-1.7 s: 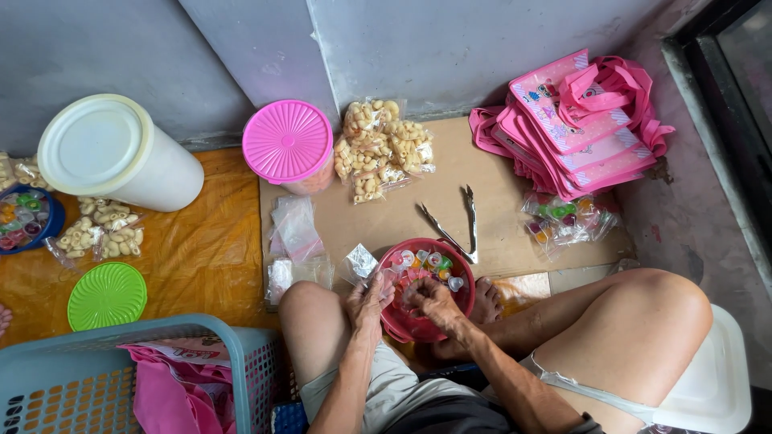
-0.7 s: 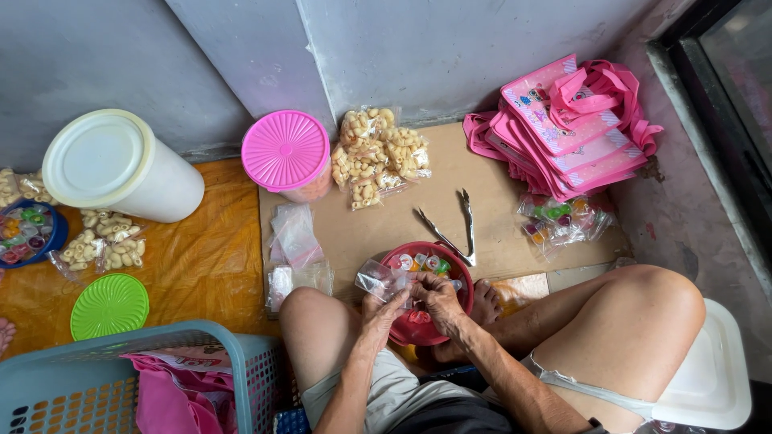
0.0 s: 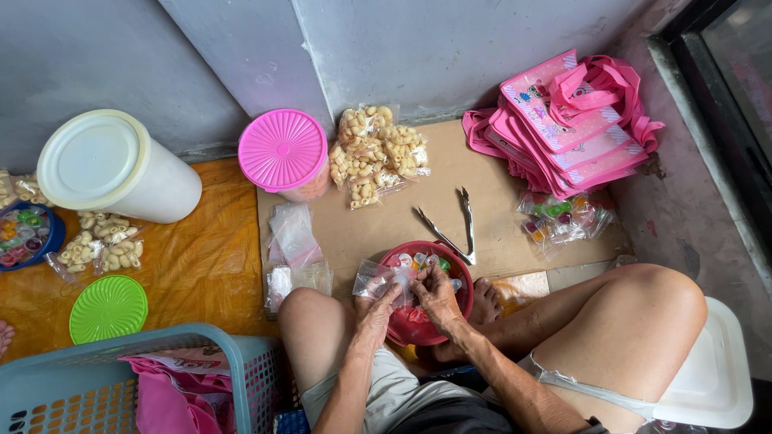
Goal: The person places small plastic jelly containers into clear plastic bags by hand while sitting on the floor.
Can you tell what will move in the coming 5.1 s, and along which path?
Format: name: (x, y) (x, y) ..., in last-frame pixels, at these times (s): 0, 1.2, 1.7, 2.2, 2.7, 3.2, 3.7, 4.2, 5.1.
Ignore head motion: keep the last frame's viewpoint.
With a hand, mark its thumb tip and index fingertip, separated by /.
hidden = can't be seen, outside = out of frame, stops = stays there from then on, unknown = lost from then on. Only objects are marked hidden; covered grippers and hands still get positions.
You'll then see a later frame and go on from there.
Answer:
pale mini jelly cup: hidden hidden hidden (426, 273) (413, 286) (402, 288) (393, 288) stops
left hand: (402, 284)/(394, 273) (394, 285)/(387, 279) (381, 275)/(372, 273) (388, 275)/(379, 271) (389, 276)/(380, 270) (391, 277)/(380, 273) (401, 279)/(392, 272) (395, 279)/(387, 272) (392, 278)/(383, 274)
right hand: (409, 281)/(415, 281) (416, 299)/(413, 309) (442, 293)/(442, 285) (426, 275)/(426, 266) (407, 286)/(407, 280) (400, 291)/(402, 284) (405, 297)/(400, 298) (408, 296)/(404, 301) (410, 302)/(394, 297)

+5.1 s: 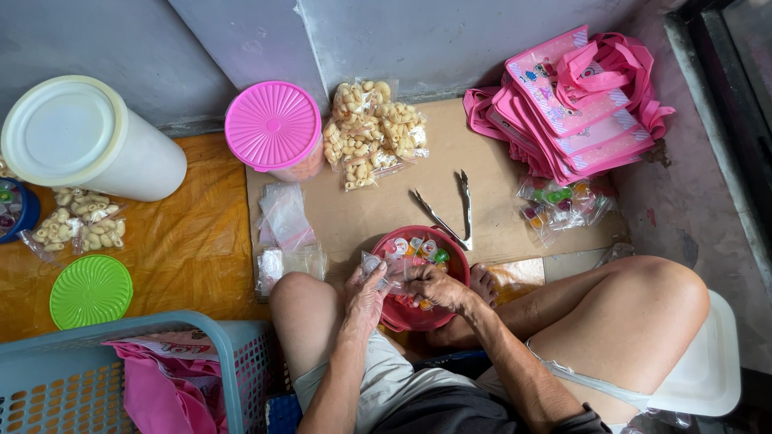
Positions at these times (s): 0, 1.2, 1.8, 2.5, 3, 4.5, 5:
purple mini jelly cup: hidden (405, 264) (390, 269) (381, 275) stops
right hand: (406, 289)/(390, 283) (400, 273)/(408, 258) (403, 277)/(400, 276) (444, 271)/(449, 266) (438, 282)/(441, 277) (409, 260)/(416, 250) (403, 268)/(406, 261)

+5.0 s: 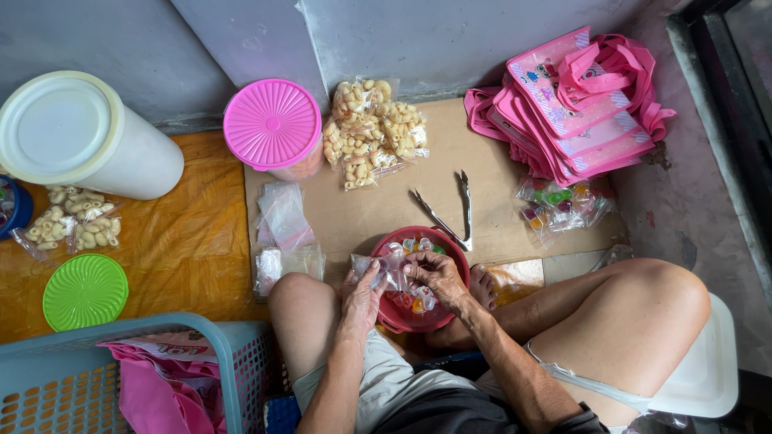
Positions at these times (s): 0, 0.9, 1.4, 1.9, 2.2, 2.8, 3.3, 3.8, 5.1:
small clear plastic bag: (380, 270) (384, 272) (383, 269) (403, 274) stops
purple mini jelly cup: (382, 275) (382, 276) (379, 265) (399, 281) (397, 277) (399, 280) hidden hidden hidden
purple mini jelly cup: (409, 269) (397, 276) (389, 274) (409, 277) stops
left hand: (378, 259)/(368, 258) (385, 260)/(375, 258) (369, 256)/(368, 255) (393, 268)/(394, 270) (394, 261)/(396, 265) (393, 262)/(395, 267) (405, 268)/(407, 273) (405, 267)/(406, 273) (386, 265)/(370, 259)
right hand: (402, 270)/(405, 261) (402, 281)/(400, 287) (397, 275)/(396, 276) (402, 270)/(404, 256) (414, 261)/(418, 250) (415, 261)/(421, 250) (412, 266)/(419, 254) (407, 267)/(417, 254) (416, 263)/(424, 253)

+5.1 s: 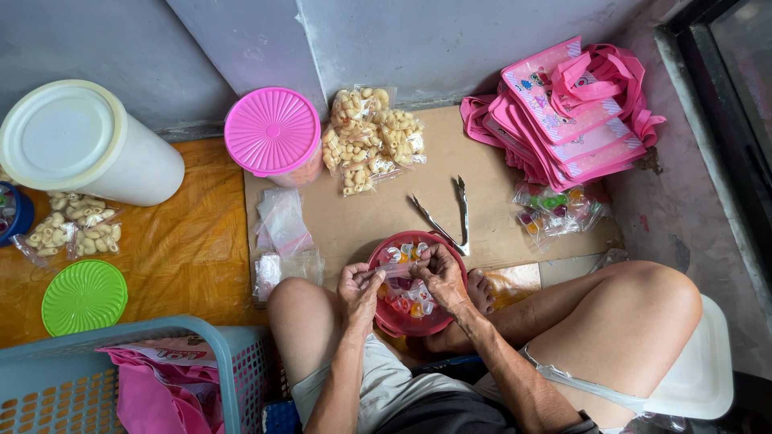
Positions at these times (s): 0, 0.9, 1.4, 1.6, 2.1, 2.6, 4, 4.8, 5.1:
small clear plastic bag: (398, 278) (398, 280) (400, 283) (452, 243) (570, 216) stops
small clear plastic bag: hidden hidden hidden hidden hidden (278, 220) (371, 270) (380, 289) (374, 285)
left hand: (383, 271)/(367, 264) (382, 266)/(380, 257) (388, 267)/(391, 264) (374, 263)/(372, 259) (356, 266)/(349, 269) (341, 241)/(329, 239) (365, 271)/(363, 261) (398, 291)/(389, 288) (388, 282)/(381, 288)
right hand: (413, 269)/(421, 258) (413, 266)/(417, 260) (396, 280)/(405, 275) (461, 236)/(468, 233) (457, 234)/(462, 230) (414, 308)/(411, 289) (389, 279)/(394, 242) (419, 286)/(419, 279) (419, 299)/(412, 282)

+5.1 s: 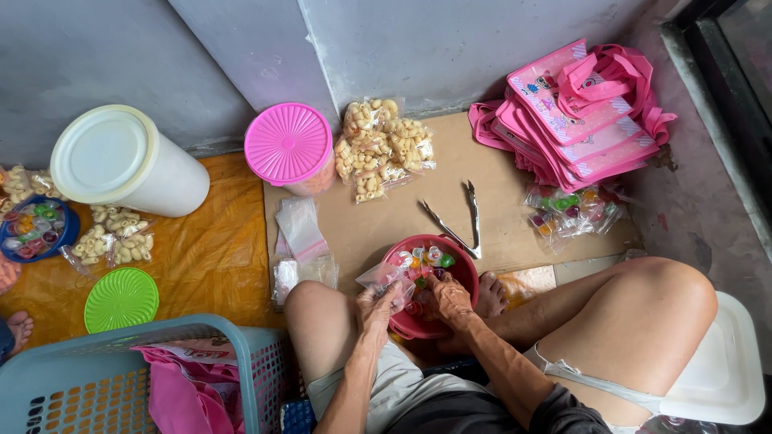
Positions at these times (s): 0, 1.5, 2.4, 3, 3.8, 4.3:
left hand: (399, 280)/(393, 286) (398, 273)/(389, 269) (390, 271)/(386, 269) (385, 271)/(382, 270) (400, 276)/(387, 266) (383, 267)/(384, 266)
right hand: (433, 299)/(426, 282) (406, 281)/(406, 278) (402, 278)/(397, 281) (406, 282)/(396, 276) (406, 282)/(403, 285) (399, 283)/(402, 287)

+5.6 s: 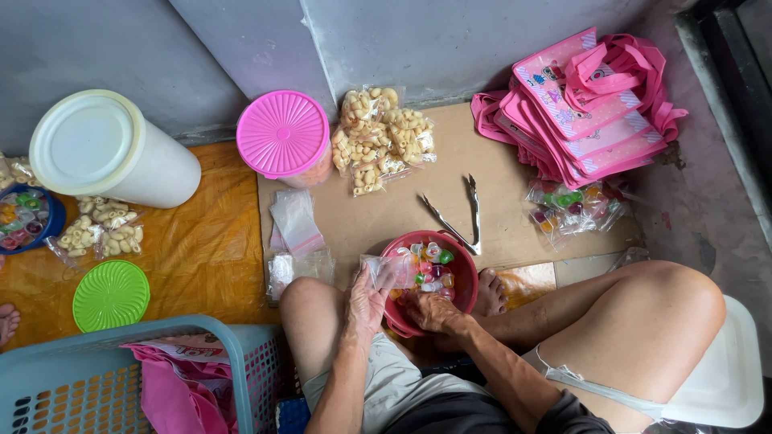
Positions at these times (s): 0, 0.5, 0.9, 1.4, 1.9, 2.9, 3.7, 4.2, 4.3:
pale mini jelly cup: hidden (417, 264) (406, 272) (394, 274) (379, 274) hidden hidden hidden hidden
red mini jelly cup: hidden hidden hidden hidden hidden hidden (407, 280) (383, 275) (381, 277)
left hand: (368, 264)/(369, 263) (368, 262)/(369, 262) (367, 263)/(366, 261) (369, 262)/(368, 259) (361, 263)/(360, 263) (367, 263)/(369, 265) (389, 266)/(371, 265) (368, 261)/(370, 257) (370, 261)/(372, 258)
right hand: (407, 311)/(410, 300) (412, 261)/(415, 259) (407, 265)/(408, 269) (401, 281)/(404, 274) (421, 263)/(419, 261) (424, 312)/(419, 303) (402, 277)/(399, 263) (406, 284)/(395, 282) (405, 288)/(394, 290)

